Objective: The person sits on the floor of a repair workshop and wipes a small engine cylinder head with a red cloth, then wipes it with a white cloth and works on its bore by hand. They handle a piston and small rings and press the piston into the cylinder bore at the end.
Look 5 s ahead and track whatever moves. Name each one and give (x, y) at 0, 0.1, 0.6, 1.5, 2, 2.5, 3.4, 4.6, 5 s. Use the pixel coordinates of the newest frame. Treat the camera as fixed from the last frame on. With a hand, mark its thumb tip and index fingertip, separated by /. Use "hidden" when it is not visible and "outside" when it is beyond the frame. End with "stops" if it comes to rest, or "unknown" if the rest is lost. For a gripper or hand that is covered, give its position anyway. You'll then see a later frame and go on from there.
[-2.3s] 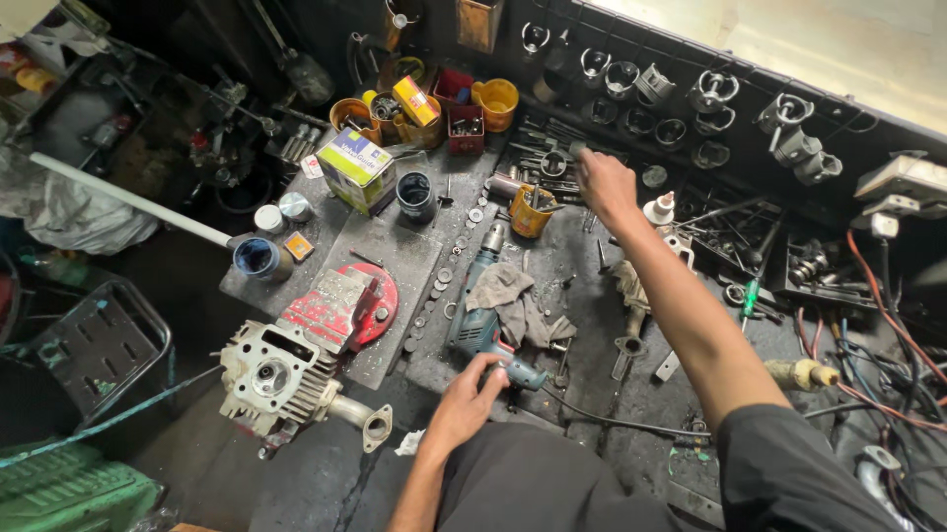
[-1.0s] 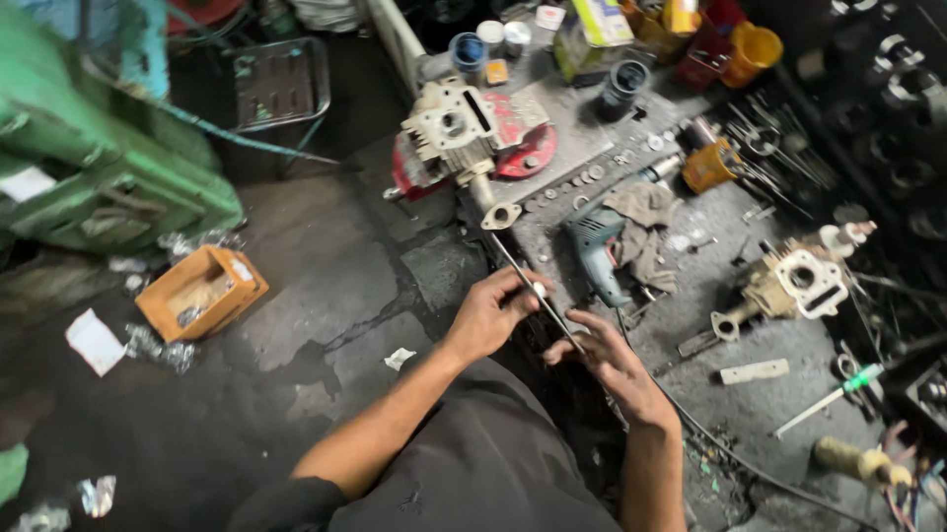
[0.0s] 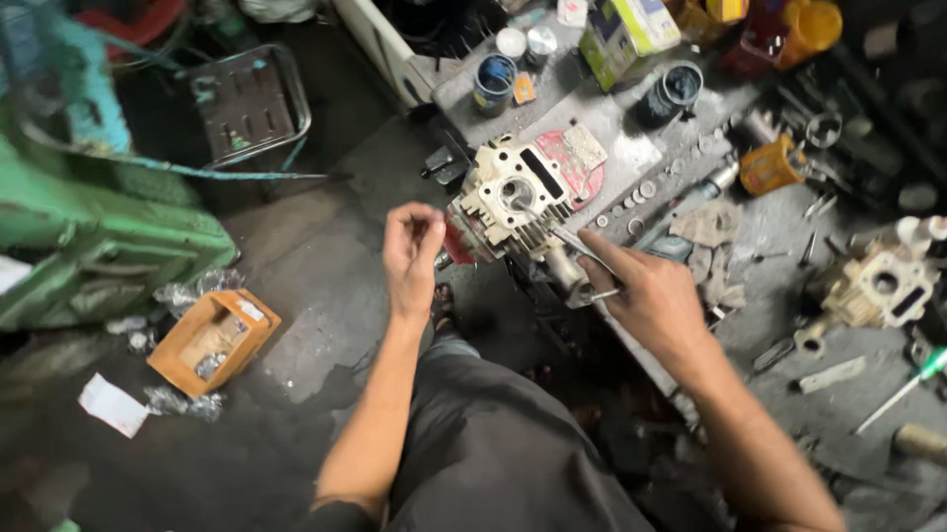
steel valve seat cutter shaft: (577, 245) (567, 231) (511, 184) (540, 206) (541, 198) (545, 199) hidden hidden (552, 209)
thin metal handle rod: (604, 294) (592, 282) (576, 285) (543, 291) (565, 253) (561, 245) hidden hidden (571, 255)
left hand: (445, 226)/(433, 212) (450, 200)/(438, 181) (476, 187)/(481, 162) (486, 181)/(481, 148) (536, 305)/(530, 284) (541, 269)/(541, 278) (560, 197)/(558, 186) (574, 134)/(570, 86) (662, 154)/(623, 159)
right hand: (585, 265)/(583, 231) (573, 253)/(572, 221) (569, 233)/(529, 183) (542, 195)/(516, 223) (629, 211)/(587, 185) (614, 194)/(570, 170) (551, 249)/(547, 231) (542, 228)/(560, 240) (593, 202)/(571, 195)

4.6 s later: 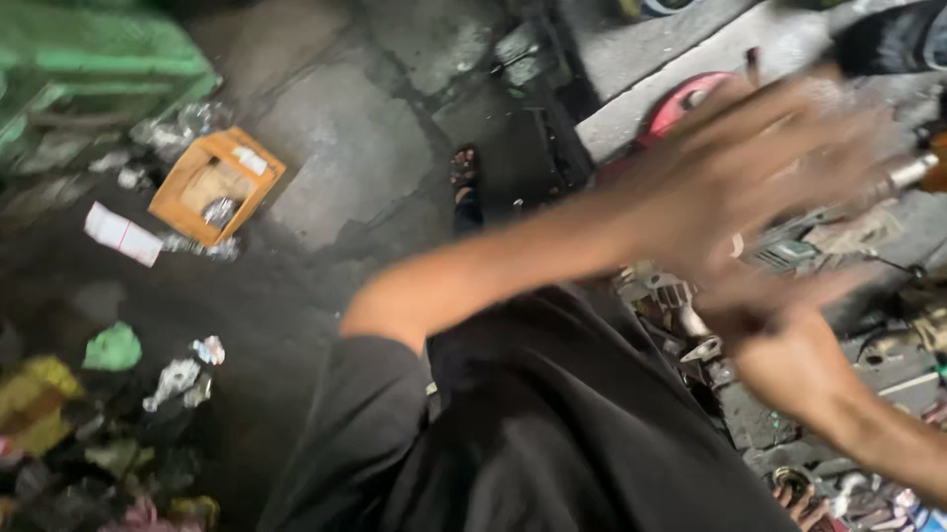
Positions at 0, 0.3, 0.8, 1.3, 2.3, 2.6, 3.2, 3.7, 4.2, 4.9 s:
steel valve seat cutter shaft: hidden (719, 302) (684, 267) (662, 241) (685, 251) (682, 250) (783, 384) outside (796, 273) (760, 299)
thin metal handle rod: hidden (720, 356) (605, 301) (602, 306) (595, 318) (665, 357) (920, 429) (929, 448) (836, 374) (811, 381)
left hand: (832, 286)/(859, 187) (909, 274)/(829, 221) (594, 297)/(588, 291) (651, 205)/(681, 174) (568, 347)/(579, 284) (665, 352)/(697, 232) (882, 194)/(876, 171) (426, 278)/(410, 273) (402, 287)/(399, 282) (451, 244)/(453, 237)
right hand: (687, 299)/(693, 290) (781, 315)/(742, 270) (691, 333)/(698, 287) (644, 296)/(644, 266) (681, 323)/(691, 261) (657, 331)/(687, 250) (910, 517)/(845, 411) (891, 387)/(863, 351) (771, 305)/(783, 277) (734, 330)/(748, 310)

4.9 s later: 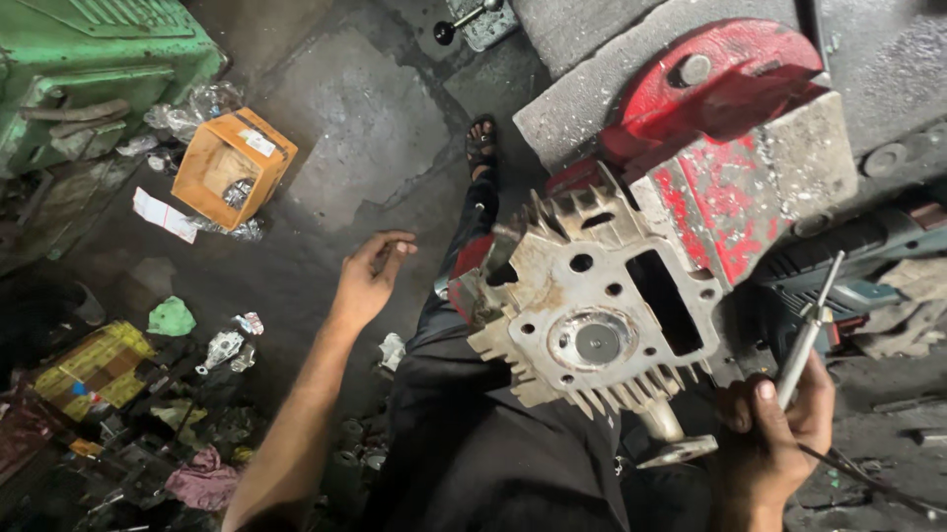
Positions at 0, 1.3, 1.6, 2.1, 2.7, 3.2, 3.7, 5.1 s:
steel valve seat cutter shaft: (800, 352) (856, 411) (778, 398) (851, 501) outside hidden hidden hidden
thin metal handle rod: (873, 482) (807, 463) outside (828, 515) hidden hidden hidden hidden
grey cloth rag: (910, 303) (910, 303) (910, 303) (910, 303) (910, 303) outside outside (632, 290)
right hand: (759, 386)/(790, 355) (810, 437)/(859, 389) outside (862, 527)/(878, 420) outside outside outside (618, 421)/(654, 333)

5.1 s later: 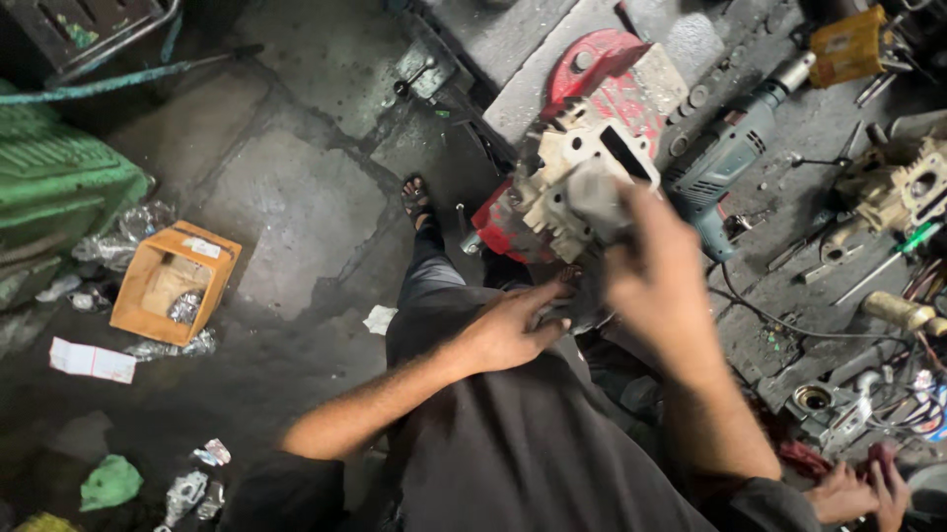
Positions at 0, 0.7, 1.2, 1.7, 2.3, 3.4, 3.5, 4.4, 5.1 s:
grey cloth rag: (595, 214) (891, 96) (793, 103) stops
small engine valve: hidden hidden hidden hidden (550, 159) (470, 121) (534, 118) (543, 139) (547, 152)
left hand: (567, 328)/(577, 289) (589, 352)/(593, 322) (578, 297)/(574, 282) (574, 237)/(587, 202) (537, 188)/(555, 148) (471, 112)/(472, 101) (524, 140)/(524, 143) (541, 132)/(542, 131) (547, 136)/(557, 142)
right hand: (627, 258)/(626, 193) (892, 197)/outside (674, 204)/(588, 196) (609, 204)/(573, 185) (606, 210)/(576, 173) (568, 313)/(565, 302) (611, 283)/(606, 274) outside outside

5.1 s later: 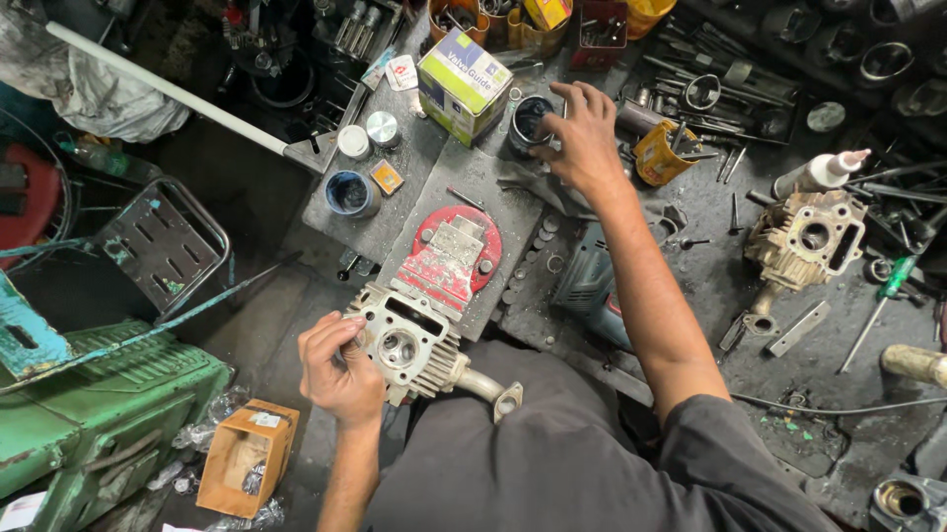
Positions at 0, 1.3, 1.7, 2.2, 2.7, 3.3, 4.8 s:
small engine valve: (349, 332) (381, 312) (537, 367) (575, 410) (585, 411) (577, 382) (505, 414)
left hand: (351, 320)/(351, 325) (381, 311)/(396, 293) (528, 366)/(530, 364) (574, 392)/(578, 408) (584, 393)/(578, 406) (573, 392)/(550, 395) (482, 461)/(492, 497)
right hand: (535, 156)/(543, 132) (689, 212)/(557, 177) (691, 317)/(565, 268) (699, 411)/(597, 325) (656, 477)/(591, 319) (560, 442)/(601, 342) (505, 436)/(531, 397)

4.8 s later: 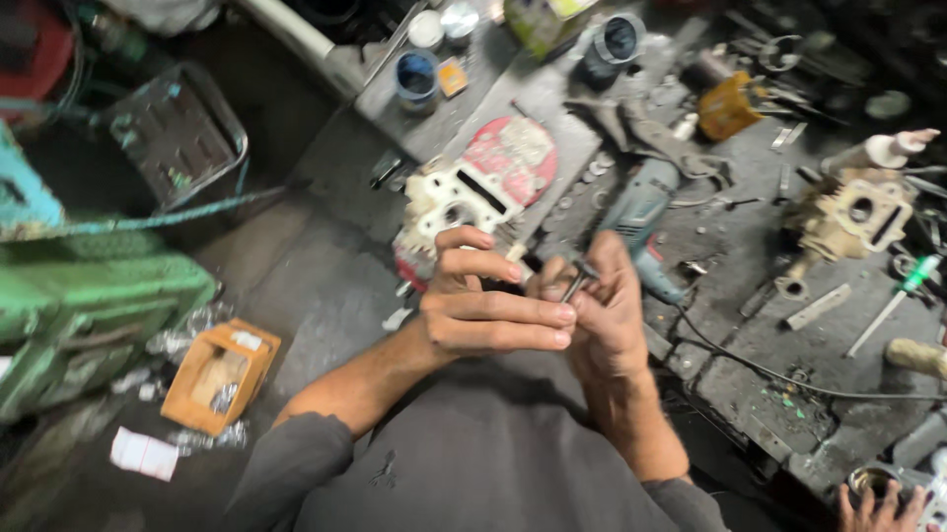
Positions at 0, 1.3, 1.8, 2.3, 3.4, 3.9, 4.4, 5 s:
left hand: (554, 310)/(569, 334) (375, 267)/(380, 269) (453, 366)/(460, 366) (658, 438)/(683, 434) unknown
right hand: (580, 291)/(601, 271) (492, 284)/(466, 236) (638, 353)/(641, 319) outside outside outside (660, 362)/(655, 358) (523, 252)/(518, 242)

